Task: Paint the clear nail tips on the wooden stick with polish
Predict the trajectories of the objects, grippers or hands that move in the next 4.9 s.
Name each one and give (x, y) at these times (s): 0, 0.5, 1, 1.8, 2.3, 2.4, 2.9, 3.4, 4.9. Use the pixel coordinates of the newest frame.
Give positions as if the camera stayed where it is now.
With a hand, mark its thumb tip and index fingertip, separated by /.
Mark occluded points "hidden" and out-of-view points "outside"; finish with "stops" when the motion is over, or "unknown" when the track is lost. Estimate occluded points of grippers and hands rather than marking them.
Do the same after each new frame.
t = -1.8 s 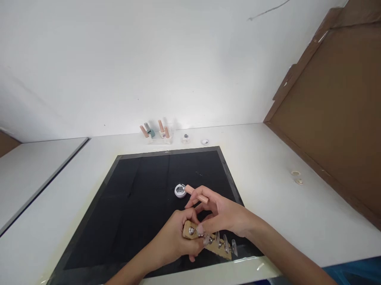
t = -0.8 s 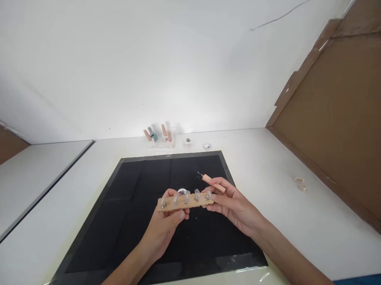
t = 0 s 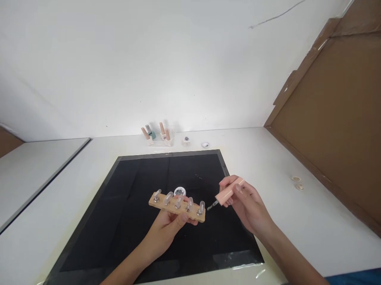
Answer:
wooden stick with clear nail tips: (177, 207) (180, 213) (181, 214) (185, 217) (185, 218) (184, 216) (180, 210) (180, 211) (184, 223)
polish brush with peach cap handle: (229, 192) (224, 198) (227, 197) (227, 195) (226, 195) (228, 192) (223, 198) (225, 203) (223, 208)
left hand: (190, 210)/(192, 203) (194, 221)/(196, 212) (195, 222)/(199, 213) (197, 224)/(203, 214) (197, 226)/(202, 217) (198, 225)/(201, 215) (194, 219)/(196, 211) (193, 220)/(194, 212) (197, 229)/(204, 218)
right hand: (235, 182)/(221, 187) (222, 187)/(219, 200) (224, 189)/(223, 201) (220, 188)/(225, 204) (219, 187)/(225, 204) (224, 183)/(224, 197) (224, 193)/(218, 196) (225, 199)/(221, 203) (213, 202)/(225, 219)

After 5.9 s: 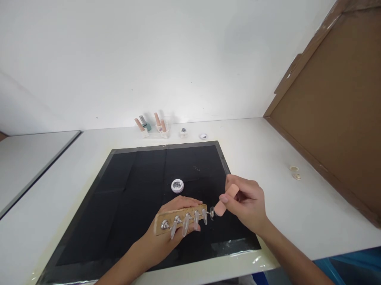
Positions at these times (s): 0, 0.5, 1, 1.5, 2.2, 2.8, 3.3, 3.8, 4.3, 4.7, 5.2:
wooden stick with clear nail tips: (182, 219) (182, 221) (181, 216) (180, 208) (180, 207) (179, 203) (179, 198) (186, 197) (186, 194) stops
polish brush with peach cap handle: (226, 199) (221, 196) (226, 188) (220, 187) (220, 185) (221, 186) (219, 182) (217, 185) (211, 188) stops
left hand: (195, 224)/(203, 211) (198, 225)/(203, 211) (195, 220)/(202, 209) (194, 214)/(198, 205) (195, 213)/(197, 205) (194, 212)/(195, 204) (191, 212)/(192, 196) (194, 203)/(197, 190) (188, 212)/(198, 189) (184, 215)/(196, 188) (187, 210)/(196, 189)
right hand: (216, 193)/(227, 210) (211, 189)/(224, 207) (221, 177)/(230, 196) (217, 174)/(225, 192) (220, 172)/(224, 190) (221, 174)/(221, 189) (221, 171)/(217, 181) (220, 175)/(215, 182) (213, 180)/(208, 187) stops

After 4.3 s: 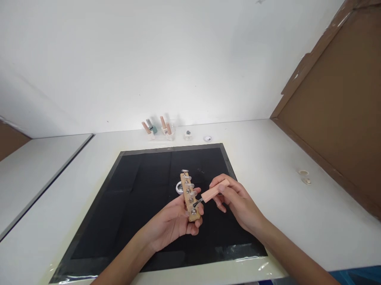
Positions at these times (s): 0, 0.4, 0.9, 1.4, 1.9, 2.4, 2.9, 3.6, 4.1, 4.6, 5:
wooden stick with clear nail tips: (190, 196) (188, 195) (188, 196) (188, 195) (187, 195) (185, 192) (184, 191) (182, 189) (182, 189) stops
polish brush with peach cap handle: (214, 191) (213, 192) (213, 193) (214, 193) (218, 189) (216, 197) (207, 199) (208, 194) (207, 192) stops
left hand: (192, 213)/(201, 191) (187, 216)/(200, 191) (191, 212)/(200, 191) (189, 206)/(200, 191) (192, 211)/(198, 191) (196, 211)/(197, 189) (198, 209)/(196, 184) (198, 211)/(193, 182) (198, 212)/(193, 183) stops
right hand: (216, 183)/(212, 190) (215, 184)/(210, 191) (216, 185)/(210, 192) (216, 185)/(211, 193) (220, 180)/(215, 188) (215, 204)/(209, 200) (203, 206)/(198, 206) (204, 203)/(202, 199) (204, 202)/(202, 194) (201, 204)/(202, 194) (200, 204)/(203, 193)

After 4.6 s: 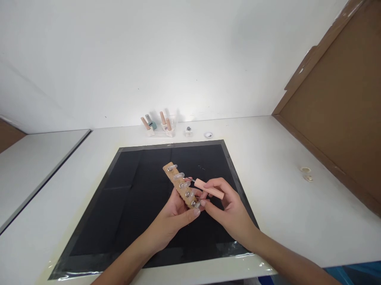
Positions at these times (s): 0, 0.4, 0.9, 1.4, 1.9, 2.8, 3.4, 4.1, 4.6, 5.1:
wooden stick with clear nail tips: (182, 186) (180, 186) (181, 187) (159, 177) (148, 170) (156, 174) (157, 174) (168, 187) stops
polish brush with peach cap handle: (208, 188) (208, 187) (206, 184) (216, 177) (193, 185) (188, 178) (202, 166) (210, 182) (209, 191) (208, 191)
left hand: (199, 207)/(194, 180) (199, 208)/(193, 182) (199, 205)/(194, 181) (168, 188)/(171, 170) (156, 178)/(159, 163) (165, 180)/(166, 169) (167, 180)/(166, 168) (175, 200)/(179, 179) (178, 203)/(181, 179) (178, 203)/(182, 180)
right hand: (203, 201)/(204, 191) (202, 202)/(205, 190) (201, 198)/(204, 186) (215, 178)/(209, 176) (191, 186)/(185, 186) (185, 176)/(185, 179) (202, 160)/(200, 165) (208, 183)/(203, 171) (204, 196)/(203, 194) (203, 194)/(202, 194)

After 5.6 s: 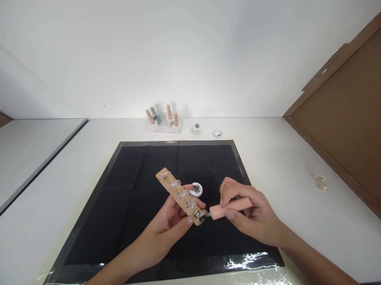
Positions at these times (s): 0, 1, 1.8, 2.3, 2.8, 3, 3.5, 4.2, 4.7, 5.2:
polish brush with peach cap handle: (230, 207) (231, 197) (234, 202) (227, 209) (229, 206) (231, 207) (226, 210) (230, 209) (230, 211) (233, 205)
right hand: (223, 209)/(225, 211) (223, 198)/(225, 203) (225, 203)/(226, 206) (222, 210)/(222, 210) (224, 207)/(223, 209) (225, 207)/(223, 209) (223, 210)/(221, 214) (225, 210)/(224, 216) (225, 211)/(223, 215) (227, 207)/(226, 212)

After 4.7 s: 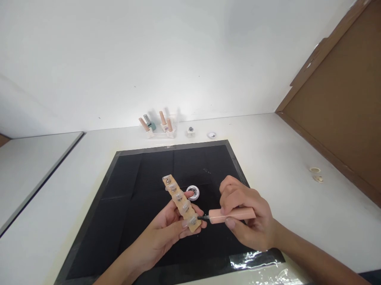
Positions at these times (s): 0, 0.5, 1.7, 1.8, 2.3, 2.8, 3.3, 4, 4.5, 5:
wooden stick with clear nail tips: (182, 203) (181, 204) (172, 210) (172, 212) (174, 217) (176, 218) (173, 211) (175, 202) (177, 203) (181, 202)
polish brush with peach cap handle: (231, 215) (233, 208) (228, 215) (229, 208) (228, 207) (228, 212) (227, 219) (226, 202) (227, 211) (228, 216)
left hand: (190, 217)/(195, 197) (191, 220)/(194, 194) (186, 221)/(190, 200) (185, 223)/(189, 201) (185, 225)/(193, 206) (185, 225)/(195, 212) (186, 224)/(191, 204) (188, 218)/(187, 192) (188, 216)/(190, 193) (189, 215)/(192, 193)
right hand: (226, 215)/(224, 220) (227, 211)/(227, 216) (226, 214)/(228, 225) (227, 209)/(227, 219) (228, 210)/(227, 219) (227, 213)/(227, 223) (222, 217)/(224, 226) (221, 205)/(220, 210) (221, 213)/(220, 217) (223, 216)/(222, 219)

